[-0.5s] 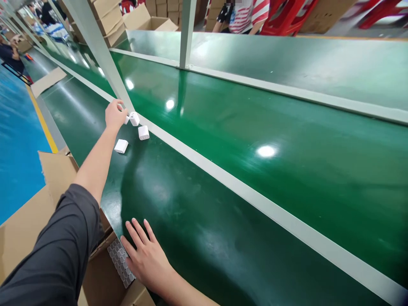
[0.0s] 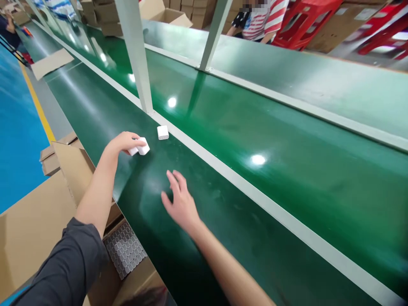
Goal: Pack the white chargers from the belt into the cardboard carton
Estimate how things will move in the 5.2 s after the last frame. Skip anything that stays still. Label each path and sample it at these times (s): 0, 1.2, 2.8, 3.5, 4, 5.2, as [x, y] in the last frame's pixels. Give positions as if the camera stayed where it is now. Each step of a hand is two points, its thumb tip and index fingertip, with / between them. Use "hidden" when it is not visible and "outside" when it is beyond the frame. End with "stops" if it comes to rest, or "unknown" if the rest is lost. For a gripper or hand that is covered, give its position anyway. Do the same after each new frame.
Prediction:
bunch of white charger shells: [140, 147] outside outside outside outside outside
white charger shell: [163, 133] outside hidden outside outside outside
left hand: [146, 142]/[142, 141] outside unknown
right hand: [163, 190]/[163, 171] outside unknown

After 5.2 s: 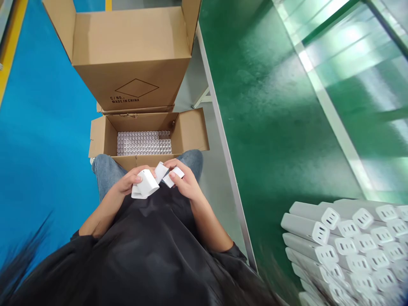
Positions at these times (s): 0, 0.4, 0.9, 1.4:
bunch of white charger shells: [145, 184] [148, 173] [133, 173] [149, 174]
white charger shell: [173, 177] [177, 175] [166, 176] [163, 178]
left hand: [143, 179]/[154, 178] [150, 174]/[151, 162] [132, 156]/[144, 155] [139, 154]/[154, 165]
right hand: [168, 172]/[164, 170] [177, 163]/[175, 174] [173, 161]/[168, 172] [160, 174]/[158, 176]

